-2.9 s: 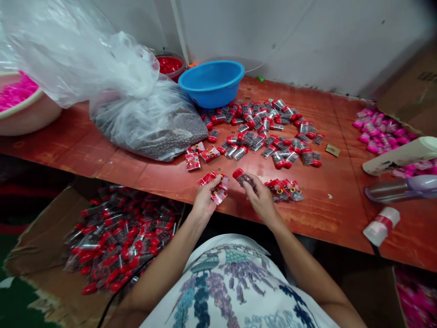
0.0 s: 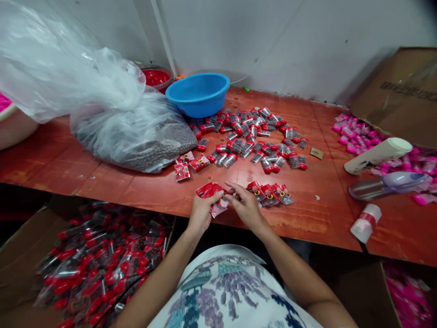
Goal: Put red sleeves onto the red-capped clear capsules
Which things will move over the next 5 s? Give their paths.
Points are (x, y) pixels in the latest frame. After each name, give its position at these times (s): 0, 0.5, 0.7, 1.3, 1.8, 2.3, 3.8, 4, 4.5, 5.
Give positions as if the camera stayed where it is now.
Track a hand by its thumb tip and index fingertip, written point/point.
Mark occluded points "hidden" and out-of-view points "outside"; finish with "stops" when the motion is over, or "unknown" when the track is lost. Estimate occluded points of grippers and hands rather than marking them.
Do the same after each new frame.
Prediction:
bunch of red printed sleeves: (212, 196) (200, 196) (198, 197) (204, 197) (206, 196) (204, 196) (212, 197) (214, 197) (217, 199) (222, 202)
red-capped clear capsule: (230, 160) (224, 166) (222, 186) (227, 197) (230, 201) (228, 198) (235, 201) (237, 200) (238, 202) (272, 189)
left hand: (225, 193)/(219, 187) (205, 184)/(203, 186) (202, 185)/(201, 187) (213, 187)/(210, 188) (217, 189)/(214, 189) (218, 190)/(214, 190) (229, 199)/(225, 195) (232, 203)/(226, 195) (234, 202)/(230, 197) (230, 200)/(228, 191)
right hand: (226, 197)/(223, 184) (221, 172)/(222, 168) (221, 189)/(220, 177) (227, 203)/(226, 187) (230, 206)/(230, 191) (230, 205)/(232, 191) (235, 207)/(236, 199) (235, 206)/(237, 196) (235, 211)/(236, 192) (271, 196)/(274, 186)

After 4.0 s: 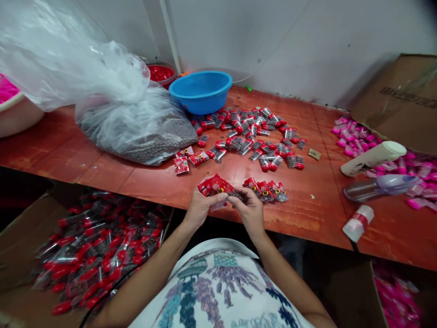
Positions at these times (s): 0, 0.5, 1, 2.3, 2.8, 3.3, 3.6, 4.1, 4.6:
bunch of red printed sleeves: (211, 189) (214, 191) (219, 196) (193, 188) (200, 186) (201, 185) (200, 184) (200, 184) (203, 187)
red-capped clear capsule: (233, 192) (233, 195) (268, 186) hidden hidden hidden hidden hidden hidden
red-capped clear capsule: (221, 155) (221, 155) (221, 155) (223, 184) (223, 192) (224, 194) (223, 194) (221, 196) (226, 195)
left hand: (227, 195)/(222, 188) (230, 194)/(226, 190) (227, 194)/(225, 185) (197, 178)/(197, 180) (208, 180)/(205, 179) (219, 189)/(212, 182) (216, 186)/(206, 176) (217, 187)/(209, 182) (220, 190)/(215, 185)
right hand: (231, 199)/(233, 189) (230, 203)/(233, 186) (266, 192)/(270, 183) (219, 193)/(217, 180) (221, 200)/(221, 185) (226, 203)/(224, 189) (228, 204)/(224, 188) (229, 207)/(224, 191) (232, 204)/(229, 189)

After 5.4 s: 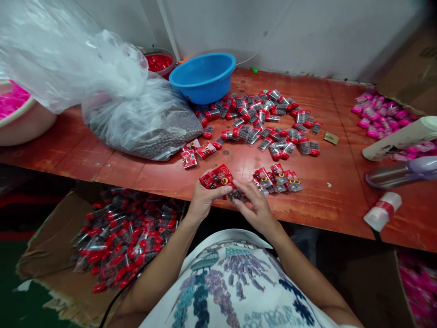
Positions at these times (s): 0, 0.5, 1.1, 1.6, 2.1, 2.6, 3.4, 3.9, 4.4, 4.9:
bunch of red printed sleeves: (212, 181) (213, 183) (211, 186) (211, 184) (213, 185) (214, 185) (218, 189) (230, 193) (228, 190) (222, 191)
red-capped clear capsule: (233, 190) (239, 192) (236, 193) (235, 187) (239, 184) (237, 185) (242, 186) (241, 186) (241, 187) (243, 183)
left hand: (230, 189)/(223, 177) (233, 189)/(228, 186) (230, 190)/(223, 176) (229, 190)/(222, 183) (230, 184)/(225, 183) (235, 188)/(227, 186) (236, 190)/(228, 183) (229, 191)/(237, 185) (229, 189)/(236, 184) (232, 187)/(229, 183)
right hand: (237, 200)/(234, 182) (237, 200)/(238, 187) (239, 198)/(239, 183) (245, 192)/(242, 183) (249, 189)/(245, 181) (244, 194)/(242, 182) (247, 192)/(242, 187) (243, 191)/(240, 184) (243, 191)/(240, 183) (246, 190)/(242, 187)

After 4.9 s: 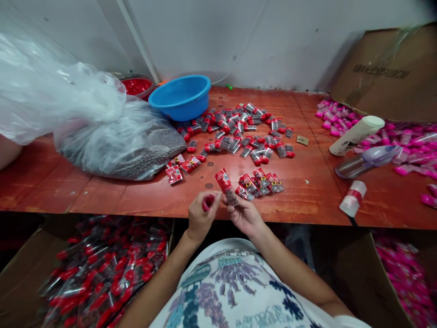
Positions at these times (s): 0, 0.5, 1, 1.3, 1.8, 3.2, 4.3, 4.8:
bunch of red printed sleeves: (208, 202) (194, 190) (197, 194) (200, 197) (198, 197) (223, 191) (217, 193) (212, 194)
red-capped clear capsule: (228, 191) (221, 199) (219, 199) (218, 198) (221, 196) (238, 187) hidden hidden
red-capped clear capsule: hidden (256, 157) (256, 157) (256, 157) (256, 157) (256, 157) (264, 155) (239, 192)
left hand: (217, 197)/(214, 193) (212, 189)/(204, 186) (215, 195)/(207, 191) (220, 201)/(214, 191) (215, 196)/(208, 200) (231, 185)/(228, 180) (224, 189)/(223, 187) (218, 184)/(215, 185)
right hand: (231, 198)/(228, 195) (230, 198)/(219, 198) (225, 204)/(218, 197) (223, 209)/(223, 199) (226, 206)/(226, 192) (237, 192)/(235, 183) (263, 161)/(262, 151) (238, 197)/(237, 186)

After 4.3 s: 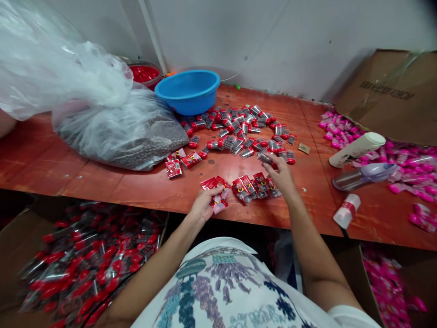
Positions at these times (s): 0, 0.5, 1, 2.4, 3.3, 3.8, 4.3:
red-capped clear capsule: (267, 159) (240, 194) (229, 191) (229, 193) (229, 195) (230, 195) (233, 198)
left hand: (224, 188)/(222, 186) (218, 183)/(215, 184) (218, 183)/(214, 182) (220, 186)/(217, 185) stops
right hand: (265, 165)/(264, 154) (238, 198)/(237, 187) (228, 199)/(233, 178) (228, 200)/(233, 178) (227, 202)/(225, 191) (227, 202)/(226, 188) (229, 205)/(229, 191)

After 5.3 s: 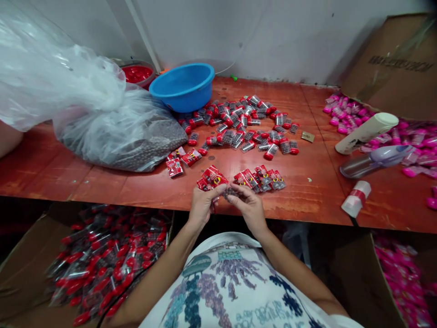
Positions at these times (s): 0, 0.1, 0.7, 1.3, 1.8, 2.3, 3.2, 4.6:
bunch of red printed sleeves: (209, 182) (210, 185) (211, 187) (220, 191) (220, 187) (215, 185) (214, 189) (213, 184)
red-capped clear capsule: (229, 190) (230, 188) (231, 190) (255, 179) hidden hidden hidden hidden
red-capped clear capsule: (271, 151) (271, 151) (271, 151) (271, 151) (271, 151) (272, 155) (237, 186) (233, 192)
left hand: (226, 186)/(220, 189) (228, 189)/(223, 190) (229, 190)/(225, 190) (229, 185)/(229, 183) (232, 183)/(229, 179) (221, 177)/(220, 174) (223, 179)/(220, 177) (233, 189)/(226, 185)
right hand: (231, 197)/(230, 185) (231, 196)/(231, 184) (234, 196)/(231, 185) (252, 183)/(252, 175) (257, 166)/(248, 157) (268, 164)/(269, 153) (235, 195)/(235, 179) (235, 201)/(231, 186)

